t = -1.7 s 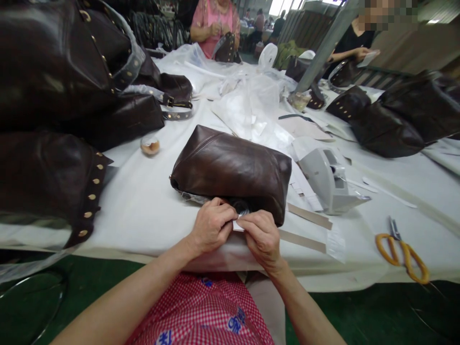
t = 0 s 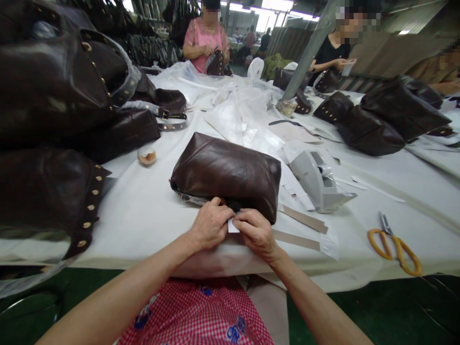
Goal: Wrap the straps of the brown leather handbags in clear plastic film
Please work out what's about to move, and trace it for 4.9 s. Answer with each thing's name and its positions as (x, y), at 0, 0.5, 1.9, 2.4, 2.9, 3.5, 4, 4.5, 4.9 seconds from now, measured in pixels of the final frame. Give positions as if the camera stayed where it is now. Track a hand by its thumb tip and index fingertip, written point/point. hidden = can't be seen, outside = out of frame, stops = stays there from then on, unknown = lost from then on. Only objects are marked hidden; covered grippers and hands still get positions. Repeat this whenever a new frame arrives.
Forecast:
brown leather handbag: (227, 175) (229, 175) (243, 165) (242, 162) (244, 160) stops
small white wrapping paper: (233, 225) (232, 225) (263, 193) (270, 183) (277, 183) (274, 179) (277, 178) (272, 183) (276, 184)
left hand: (226, 221)/(234, 222) (229, 230)/(233, 224) (269, 203)/(267, 202) (285, 189)/(278, 188) (289, 189)/(282, 187) (284, 186)/(283, 186) (287, 179)/(280, 184) (287, 182)/(278, 187) (292, 184)/(280, 189)
right hand: (241, 223)/(232, 228) (238, 231)/(232, 232) (339, 172)/(338, 175) (351, 206)/(362, 220) (297, 191)/(291, 201) (287, 184)/(284, 196) (293, 195)/(285, 196) (281, 191)/(286, 192) (287, 192)/(282, 201)

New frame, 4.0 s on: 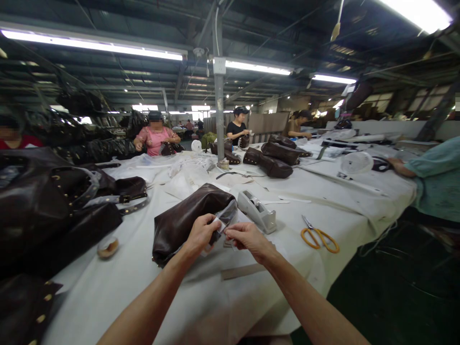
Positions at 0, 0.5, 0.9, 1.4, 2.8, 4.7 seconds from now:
brown leather handbag: (193, 219) (193, 220) (193, 220) (193, 222) (194, 241) hidden
small white wrapping paper: (217, 224) (218, 229) (219, 229) (219, 235) (211, 286) (211, 286)
left hand: (221, 223)/(221, 228) (221, 225)/(220, 231) (223, 225)/(221, 231) (226, 234)/(223, 237) (145, 271)/(149, 262) outside
right hand: (225, 233)/(225, 236) (224, 233)/(229, 231) (225, 232)/(227, 240) (225, 240)/(228, 242) (219, 232)/(223, 217) (70, 337)/(93, 302)

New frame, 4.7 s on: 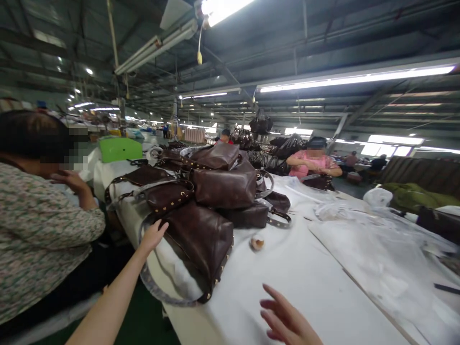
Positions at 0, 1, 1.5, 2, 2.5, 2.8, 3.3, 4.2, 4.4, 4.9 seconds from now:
brown leather handbag: (201, 240) (342, 344) (334, 331) (329, 330) (319, 322) (293, 313) (287, 311) (290, 317) (297, 315) (317, 330)
left hand: (164, 223)/(161, 221) (263, 249)/(268, 251) (277, 262)/(280, 248) (248, 247)/(247, 235) (256, 249)/(249, 239) (241, 224)/(238, 217) (242, 237)/(243, 235) (249, 234)/(244, 222) (242, 239)/(237, 242) (246, 266)/(242, 268)
right hand: (257, 290)/(257, 273) outside outside outside (355, 324)/(341, 300) (270, 223)/(266, 216) (260, 204)/(258, 211) (261, 205)/(262, 214) (249, 241)/(243, 243) (252, 299)/(239, 295)

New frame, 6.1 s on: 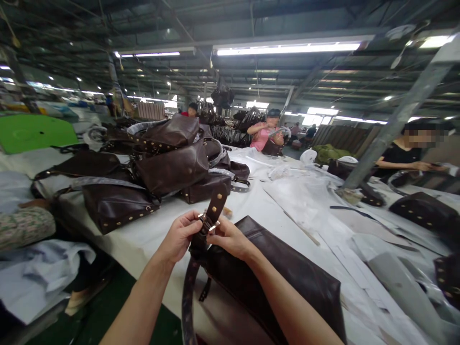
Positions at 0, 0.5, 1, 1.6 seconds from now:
brown leather handbag: (272, 278) (272, 283) (283, 282) (291, 235)
left hand: (208, 222)/(207, 221) (191, 204)/(184, 207) (182, 223)/(173, 213) (213, 252)/(204, 262)
right hand: (206, 239)/(203, 227) (220, 212)/(220, 211) (277, 291)/(256, 257) (261, 314)/(263, 288)

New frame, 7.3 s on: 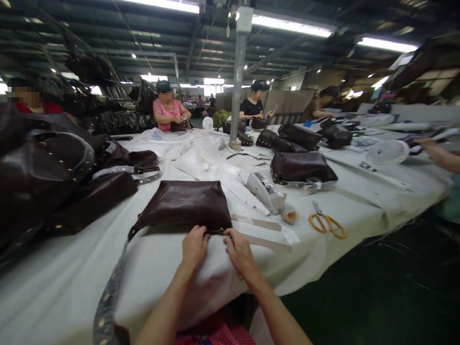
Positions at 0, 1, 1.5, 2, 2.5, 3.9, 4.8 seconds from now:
brown leather handbag: (185, 206) (179, 206) (178, 207) (176, 207) (176, 205) (181, 205) (184, 203)
small white wrapping paper: hidden hidden hidden (223, 175) (224, 233) (200, 258) (202, 264)
left hand: (210, 237)/(210, 239) (219, 225)/(225, 234) unknown
right hand: (228, 238)/(224, 235) (219, 178)/(216, 179) (214, 177)/(217, 178) (220, 168)/(221, 173) (222, 244)/(219, 238) (212, 228)/(219, 232) (216, 231)/(220, 231)

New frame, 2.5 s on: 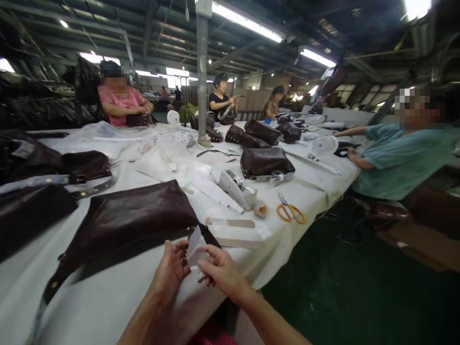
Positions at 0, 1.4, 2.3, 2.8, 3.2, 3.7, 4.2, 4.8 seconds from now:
brown leather handbag: (129, 225) (138, 222) (142, 220) stops
small white wrapping paper: (195, 247) (168, 286) (171, 293) (172, 292) (173, 290) (174, 290) (174, 293) (178, 284)
left hand: (174, 237)/(188, 244) (175, 266)/(168, 274) (184, 273)/(172, 278) (184, 266)/(172, 274) (184, 265)/(173, 271) (187, 262)/(173, 270) (188, 261)/(176, 272) (190, 255)/(188, 264)
right hand: (194, 263)/(190, 254) (182, 242)/(190, 245) (186, 246)/(191, 243) (188, 251)/(193, 241) stops

